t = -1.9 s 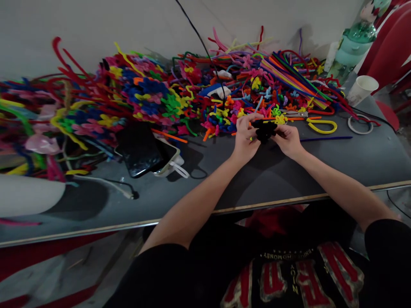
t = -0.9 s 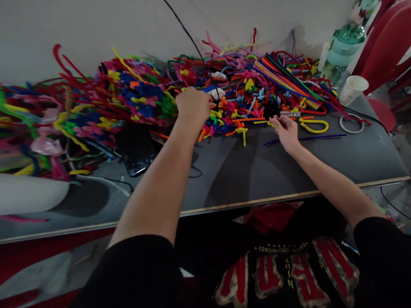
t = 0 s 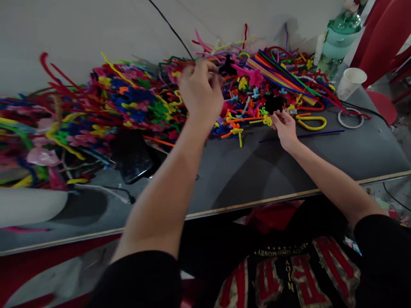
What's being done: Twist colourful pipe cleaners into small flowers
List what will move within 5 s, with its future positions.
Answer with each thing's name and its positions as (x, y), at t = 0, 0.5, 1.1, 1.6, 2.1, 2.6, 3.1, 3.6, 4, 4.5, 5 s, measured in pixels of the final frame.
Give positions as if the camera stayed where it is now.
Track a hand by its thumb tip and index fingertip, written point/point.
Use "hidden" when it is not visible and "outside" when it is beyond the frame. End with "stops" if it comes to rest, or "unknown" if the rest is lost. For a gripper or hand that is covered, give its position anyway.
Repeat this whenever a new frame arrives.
black pipe cleaner flower bunch: (274, 104) (271, 105) (273, 107) (276, 105) (271, 114) (271, 113) (269, 113) (271, 115) (267, 119) (261, 113) (267, 120)
small black pipe cleaner flower: (227, 67) (255, 93) (261, 112) (254, 114) (257, 107) (255, 106) (260, 106) hidden hidden hidden hidden
left hand: (227, 77)/(224, 75) (249, 101)/(244, 105) (263, 119)/(260, 121) (252, 118)/(248, 120) (259, 114)/(258, 115) (260, 112)/(258, 112) (264, 119)/(264, 116) (269, 123)/(266, 125) (267, 129)/(266, 131) (264, 121)/(264, 124) (263, 123)/(263, 128)
right hand: (271, 113)/(270, 114) (268, 114)/(266, 115) (267, 117)/(266, 118) (272, 116)/(271, 117) (265, 122)/(265, 112) (266, 119)/(269, 115) (263, 122)/(269, 121) (263, 125)/(270, 124) (263, 132)/(269, 128) (265, 123)/(266, 121) (267, 114)/(272, 121)

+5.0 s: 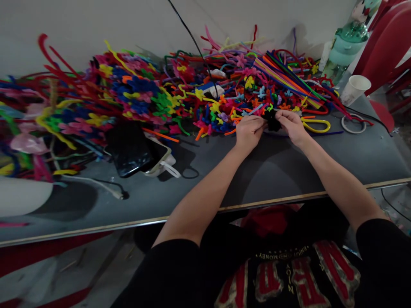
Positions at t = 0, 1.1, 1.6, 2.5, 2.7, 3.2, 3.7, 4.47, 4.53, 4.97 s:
black pipe cleaner flower bunch: (272, 120) (290, 141) (289, 138) (286, 133) (274, 118) (270, 117) (268, 114) (269, 112) (271, 113) (279, 127)
small black pipe cleaner flower: hidden hidden (249, 101) (252, 89) (281, 86) (277, 111) hidden hidden hidden hidden
left hand: (268, 123)/(267, 128) (280, 140)/(285, 140) (279, 138)/(284, 137) (275, 133)/(281, 131) (267, 123)/(272, 125) (260, 120)/(264, 117) (264, 119)/(261, 128) (270, 120)/(271, 122) (271, 121)/(272, 125) (274, 126)/(272, 129)
right hand: (274, 114)/(276, 121) (243, 111)/(241, 114) (251, 112)/(251, 106) (250, 101)/(248, 91) (272, 96)/(266, 85) (278, 124)/(269, 107) (272, 128)/(267, 99) (272, 119)/(270, 117) (274, 119)/(273, 120) (272, 126)/(277, 120)

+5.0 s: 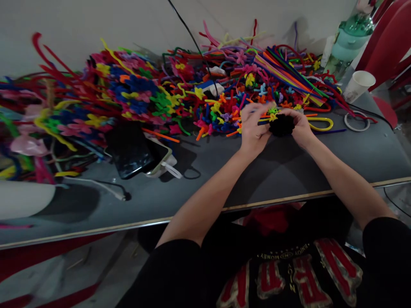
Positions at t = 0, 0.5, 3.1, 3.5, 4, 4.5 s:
black pipe cleaner flower bunch: (281, 126) (273, 116) (267, 113) (295, 137) (296, 143) (252, 102)
long black pipe cleaner: hidden hidden outside (298, 117) (301, 116) (289, 113)
right hand: (274, 125)/(279, 118) (278, 124)/(277, 133) (287, 9)/(281, 5) (299, 117)/(295, 117) (320, 123)/(312, 109) unknown

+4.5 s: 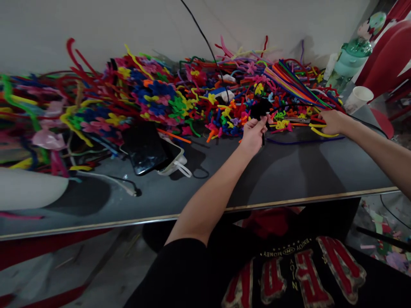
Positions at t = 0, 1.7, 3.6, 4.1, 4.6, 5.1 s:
long black pipe cleaner: (294, 121) (295, 92) (290, 86) (327, 56) (305, 107) (299, 98)
scissors with yellow and red handles: hidden (307, 119) (303, 118) (311, 115) (314, 131) (314, 131)

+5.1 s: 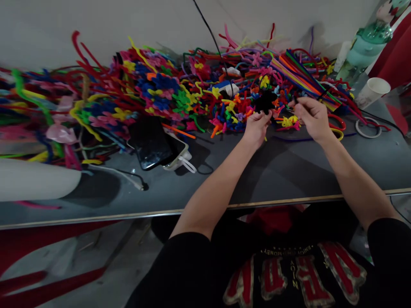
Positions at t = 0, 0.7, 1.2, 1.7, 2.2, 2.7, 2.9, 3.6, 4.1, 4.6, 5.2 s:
black pipe cleaner flower bunch: (264, 102) (277, 114) (279, 111) (280, 114) (286, 106) (285, 109) (284, 109) (283, 110) (289, 115) (297, 130) (295, 137)
long black pipe cleaner: (308, 91) (319, 103) stops
left hand: (274, 107)/(271, 113) (283, 120)/(275, 124) (286, 121)/(277, 126) (284, 124)/(275, 125) (286, 120)/(285, 118) (284, 122)/(285, 122) (280, 122)/(283, 122) (280, 118)/(279, 119) (291, 123)/(285, 129) (294, 141)/(289, 143) (287, 140)/(286, 148)
right hand: (292, 101)/(287, 105) (280, 124)/(282, 129) (279, 119)/(286, 123) (282, 128)/(284, 130) (285, 116)/(284, 121) (285, 119)/(282, 122) (283, 119)/(281, 125) (281, 117)/(282, 123) (288, 123)/(295, 126) (299, 130)/(298, 133) (288, 128)/(293, 127)

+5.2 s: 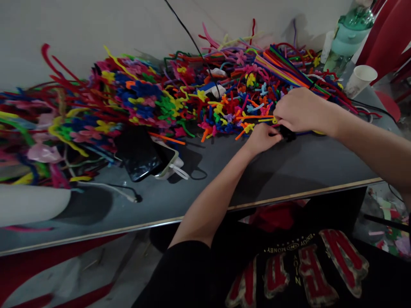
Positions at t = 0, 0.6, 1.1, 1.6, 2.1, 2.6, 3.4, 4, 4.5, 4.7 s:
black pipe cleaner flower bunch: (287, 133) (281, 108) (296, 128) (284, 116) (287, 111) (278, 118) (272, 111) (278, 112) (276, 111) (275, 110)
left hand: (280, 137)/(278, 144) (277, 119)/(278, 122) (295, 136)/(286, 142) (278, 128)/(279, 136) (286, 122)/(283, 128) (282, 121)/(273, 134) (278, 119)/(273, 130) (283, 120)/(280, 129) (282, 120)/(275, 127) (278, 117)/(273, 125)
right hand: (279, 124)/(284, 123) (290, 120)/(288, 129) (285, 128)/(288, 130) (287, 126)/(288, 127) (289, 114)/(292, 123) (279, 126)/(286, 130) (277, 116)/(282, 130) (276, 115)/(283, 122) (279, 110)/(282, 116) (283, 112)/(281, 115)

